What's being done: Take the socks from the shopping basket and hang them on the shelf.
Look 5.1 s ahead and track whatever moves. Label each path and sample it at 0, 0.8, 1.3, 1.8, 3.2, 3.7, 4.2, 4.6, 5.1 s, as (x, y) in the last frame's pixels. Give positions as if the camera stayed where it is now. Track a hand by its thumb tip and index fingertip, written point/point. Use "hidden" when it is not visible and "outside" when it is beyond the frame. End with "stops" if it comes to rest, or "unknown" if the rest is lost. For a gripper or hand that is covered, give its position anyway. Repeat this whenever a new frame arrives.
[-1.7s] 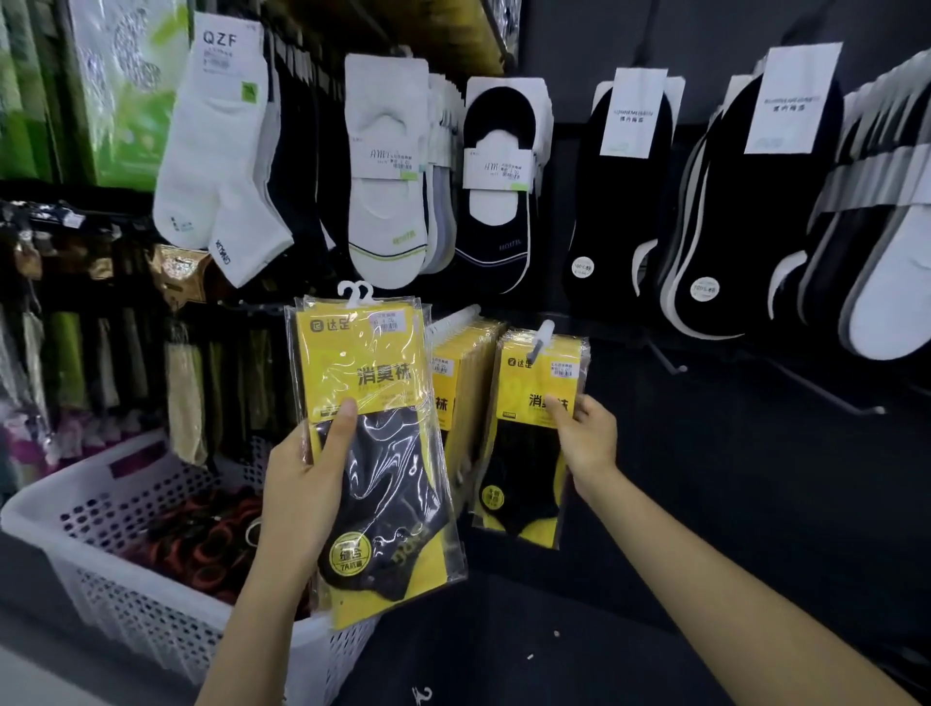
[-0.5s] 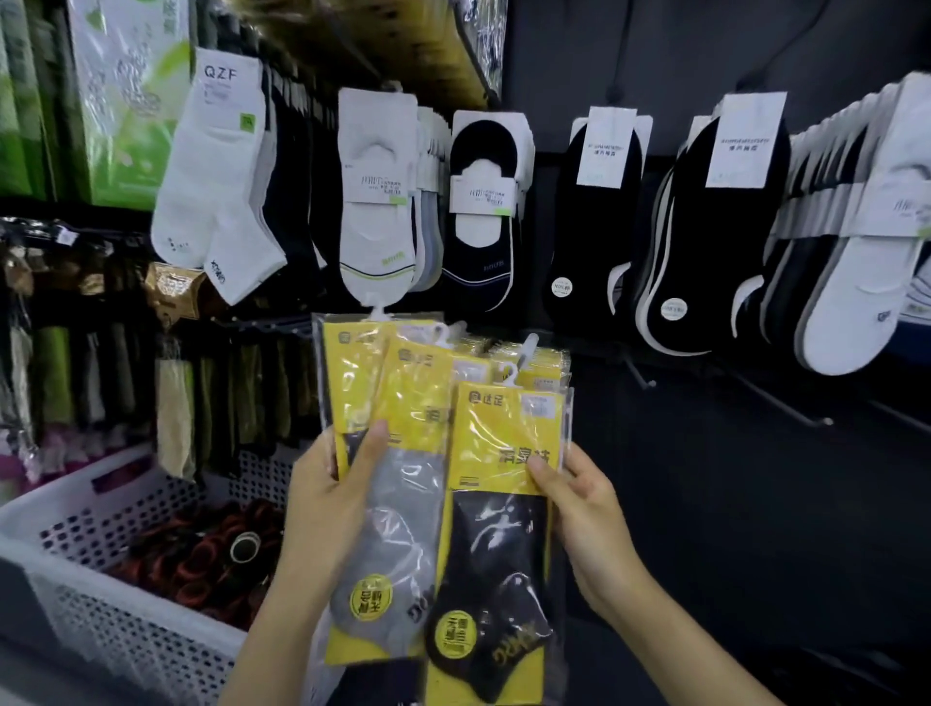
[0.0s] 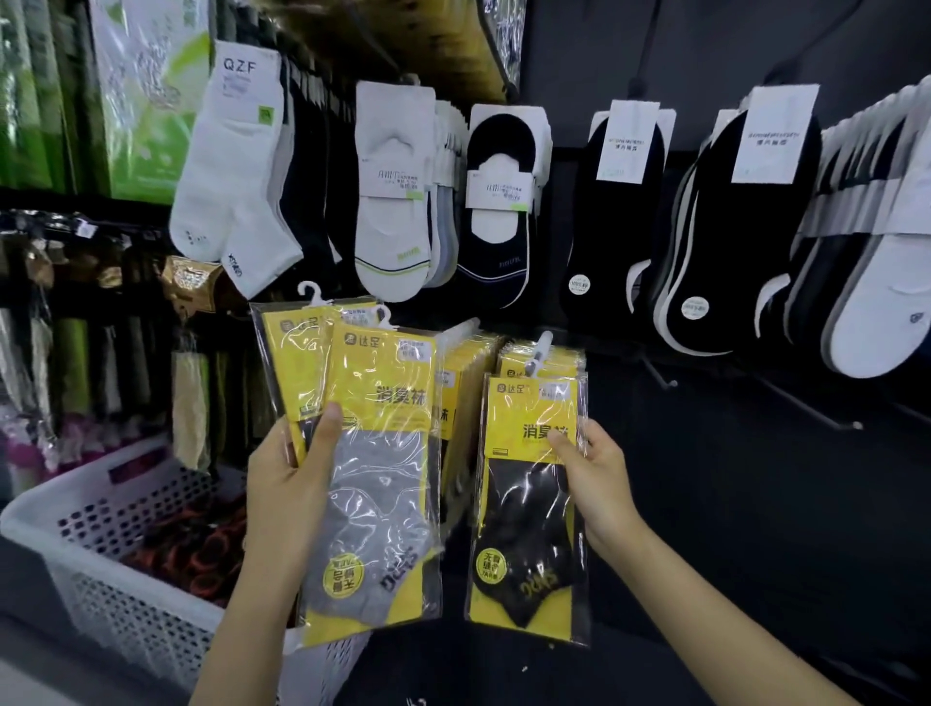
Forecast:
black socks with yellow lettering in yellow pack: (529, 505) (563, 430) (563, 430) (563, 430) hidden hidden hidden hidden hidden
gray socks in yellow pack: (375, 477) (451, 531) (488, 588) (477, 591) (532, 458) (554, 410) stops
black socks in yellow pack: (303, 400) (401, 436) (416, 465) (406, 465) (410, 502) (516, 542) (494, 578) (484, 581) (486, 570)
left hand: (334, 407)/(308, 461) (436, 451)/(432, 429) (457, 466)/(452, 449) (448, 455)/(446, 442) (397, 431)/(406, 442) (491, 471)/(498, 452) (509, 493)/(527, 479) (501, 481)/(524, 468) (485, 471)/(505, 456)
right hand: (552, 430)/(544, 415) (534, 419)/(531, 394) (535, 431)/(527, 429) (531, 427)/(528, 438) (561, 421)/(572, 429) (552, 468)/(543, 456) (549, 437)/(540, 444) (545, 421)/(542, 440) (536, 440)/(527, 436)

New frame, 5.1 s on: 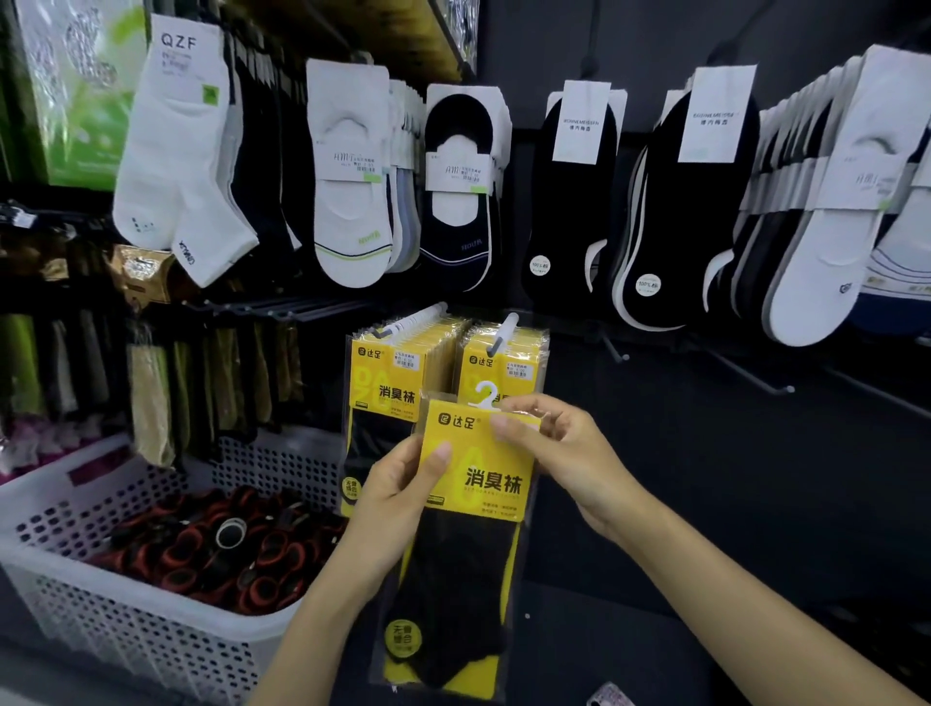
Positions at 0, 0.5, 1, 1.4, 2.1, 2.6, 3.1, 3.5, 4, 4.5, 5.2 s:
black socks in yellow pack: (458, 546) (491, 470) (492, 435) (448, 477) (448, 477) (448, 477) (448, 477) (448, 477) (448, 477) (448, 477) hidden
black socks in yellow pack: hidden hidden hidden outside outside outside outside (530, 616) (521, 534) (505, 482) (484, 438)
white socks with green lettering in yellow pack: hidden hidden hidden hidden hidden hidden hidden hidden (440, 516) (368, 490) (367, 484)
left hand: (447, 449)/(467, 433) (461, 422)/(442, 394) (479, 464)/(448, 436) outside outside outside outside (516, 609)/(514, 585) (501, 499)/(485, 470) (360, 415)/(364, 466) (354, 415)/(376, 437)
right hand: (494, 416)/(486, 412) (499, 371)/(500, 369) (543, 454)/(553, 443) outside outside outside outside (626, 623)/(599, 614) (531, 461)/(534, 456) (530, 415)/(521, 412) (501, 406)/(508, 414)

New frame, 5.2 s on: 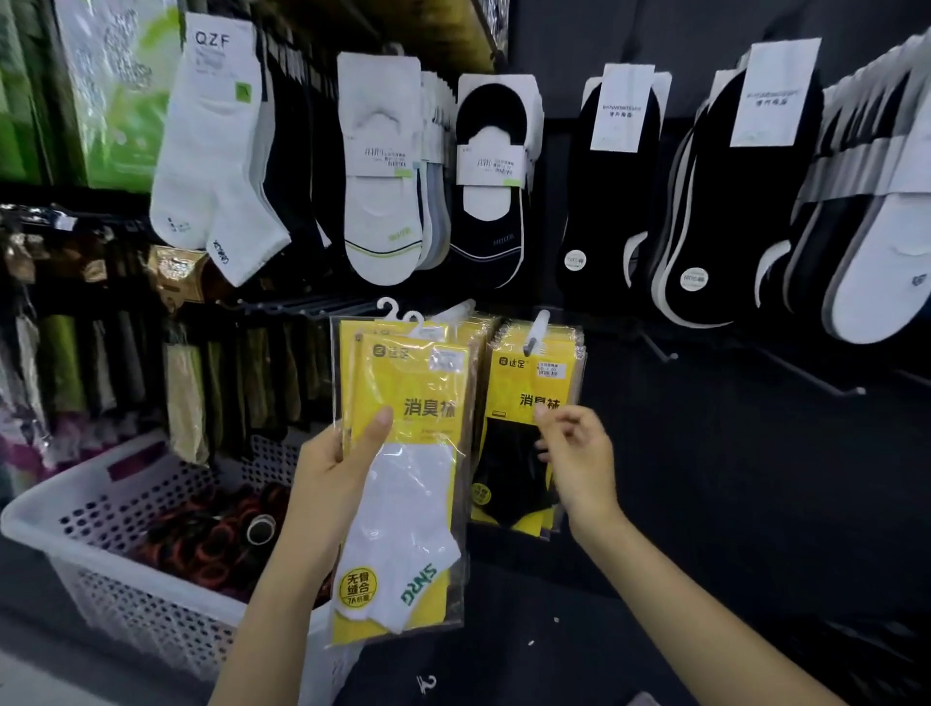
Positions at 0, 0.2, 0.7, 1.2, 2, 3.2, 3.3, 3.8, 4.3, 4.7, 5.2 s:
black socks in yellow pack: (521, 440) (546, 418) (546, 418) hidden hidden hidden hidden hidden hidden hidden hidden
white socks with green lettering in yellow pack: (404, 488) (445, 511) (536, 499) (519, 455) hidden hidden hidden hidden hidden hidden hidden
black socks with red lettering in yellow pack: (351, 422) (398, 433) (389, 460) (385, 464) (525, 499) (521, 440) stops
left hand: (391, 416)/(412, 439) (439, 435)/(440, 436) (354, 404)/(348, 468) (346, 408)/(360, 448) (478, 453)/(499, 436) (547, 676)/(527, 644) outside outside outside outside outside
right hand: (538, 407)/(544, 415) (484, 422)/(495, 430) (579, 414)/(571, 409) (549, 394)/(548, 402) (554, 436)/(547, 427) outside outside outside outside outside outside

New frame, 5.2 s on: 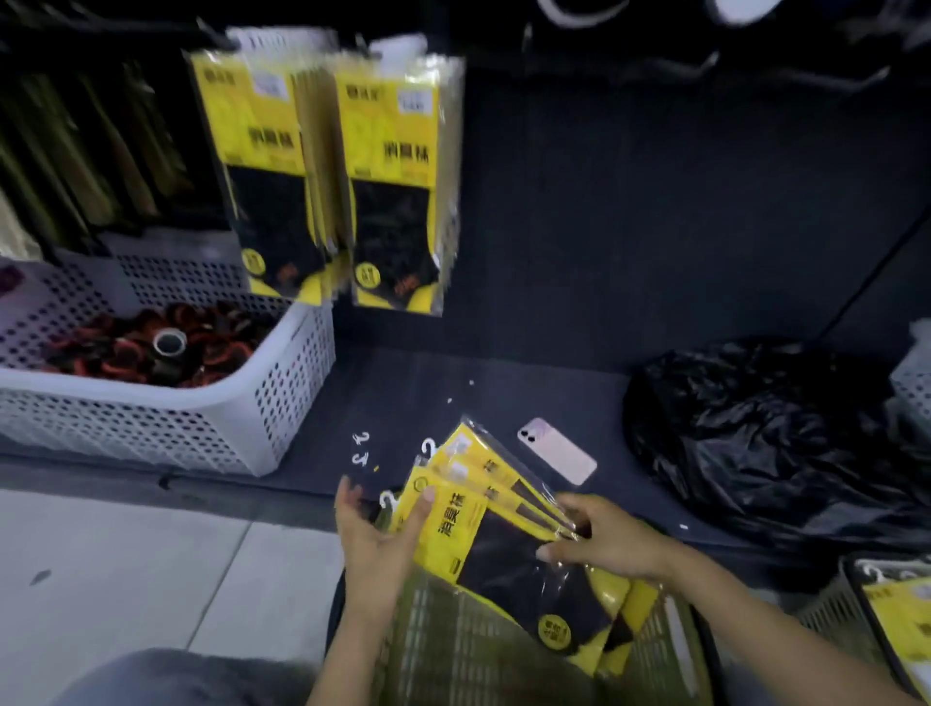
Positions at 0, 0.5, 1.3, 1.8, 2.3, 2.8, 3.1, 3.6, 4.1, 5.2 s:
black socks in yellow pack: (531, 502) (463, 292) (381, 195) (397, 209) (397, 194) (394, 113) hidden hidden hidden hidden
black socks in yellow pack: hidden hidden (315, 182) (310, 179) (319, 190) (370, 221) (399, 224) (398, 215) (402, 127) hidden
black socks in yellow pack: hidden hidden hidden hidden hidden hidden (327, 211) (318, 217) (376, 219) (395, 211)
dark gray socks in yellow pack: (506, 568) (376, 371) (278, 239) (269, 228) (280, 234) (321, 246) (291, 238) (282, 243) (332, 245) (311, 266)
left hand: (430, 489)/(355, 472) (378, 299)/(371, 284) (277, 191)/(269, 193) (245, 160)/(246, 162) (260, 162)/(255, 164) (292, 159)/(293, 162) (243, 141)/(253, 153) (240, 162)/(241, 161) (288, 150)/(301, 153) (270, 169)/(256, 169)
right hand: (533, 553)/(526, 520) (461, 265)/(435, 257) (400, 99)/(385, 110) (431, 107)/(411, 111) (427, 113)/(433, 130) (360, 135)/(339, 138) (420, 122)/(405, 116) (412, 120)/(409, 134) (368, 131)/(352, 145) (425, 141)/(439, 156)

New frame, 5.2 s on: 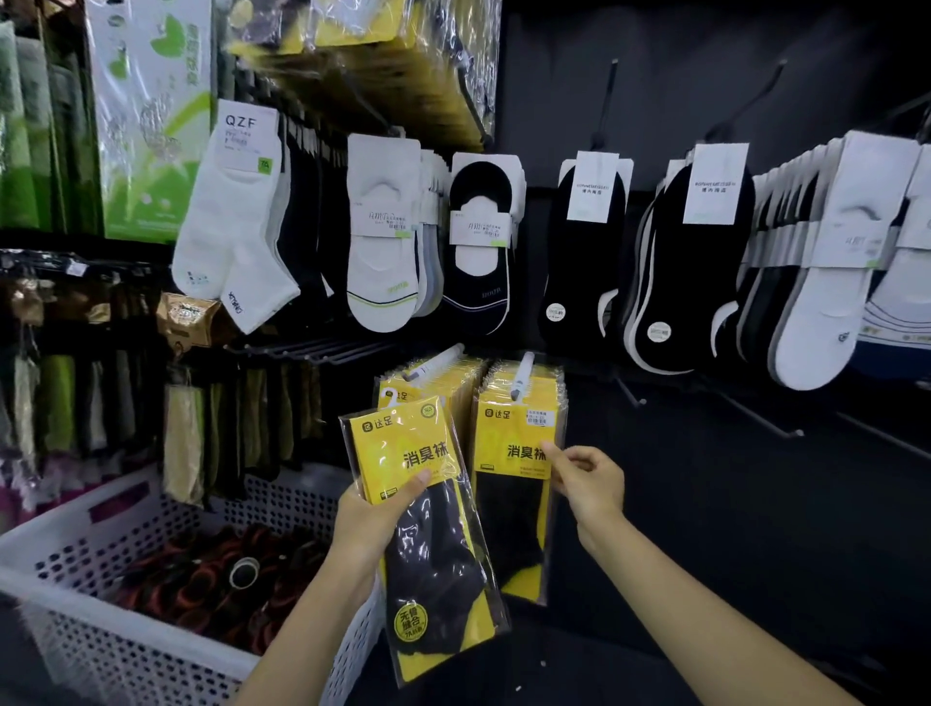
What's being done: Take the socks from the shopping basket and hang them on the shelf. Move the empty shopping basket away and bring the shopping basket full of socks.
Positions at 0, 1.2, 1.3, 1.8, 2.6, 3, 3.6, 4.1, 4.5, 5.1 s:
dark gray socks in yellow pack: (425, 536) (505, 510) (501, 501) (498, 486) stops
left hand: (428, 472)/(414, 466) (496, 463)/(468, 427) (501, 460)/(468, 424) outside outside outside outside outside outside outside
right hand: (543, 445)/(553, 455) (533, 443)/(527, 459) (532, 444)/(528, 456) outside outside outside outside outside outside outside

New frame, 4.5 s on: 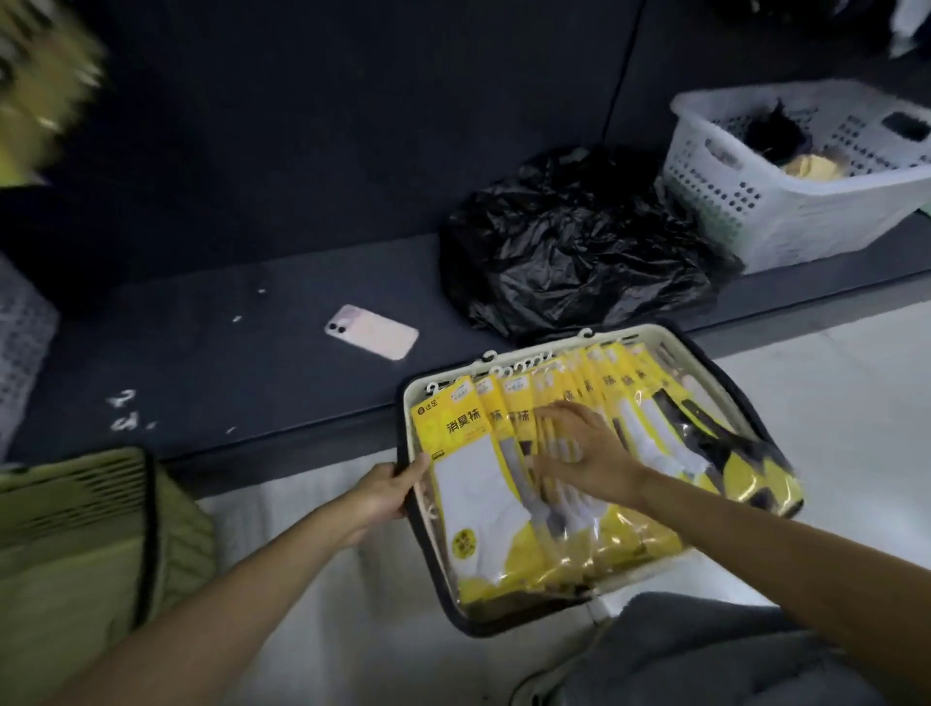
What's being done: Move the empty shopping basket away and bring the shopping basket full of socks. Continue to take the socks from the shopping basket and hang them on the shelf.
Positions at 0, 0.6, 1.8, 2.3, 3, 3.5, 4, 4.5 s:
beige shopping basket: (589, 480) (366, 556) (91, 494) stops
white socks in yellow pack: (477, 498) (477, 498) (158, 320) outside outside outside (4, 69) (79, 15)
gray socks in yellow pack: (521, 473) (521, 473) (180, 263) outside outside hidden hidden hidden
left hand: (429, 454)/(436, 486) (181, 561)/(146, 583) outside outside outside outside outside outside
right hand: (525, 460)/(530, 409) (244, 559)/(269, 498) (68, 138)/(42, 159) outside outside outside outside outside

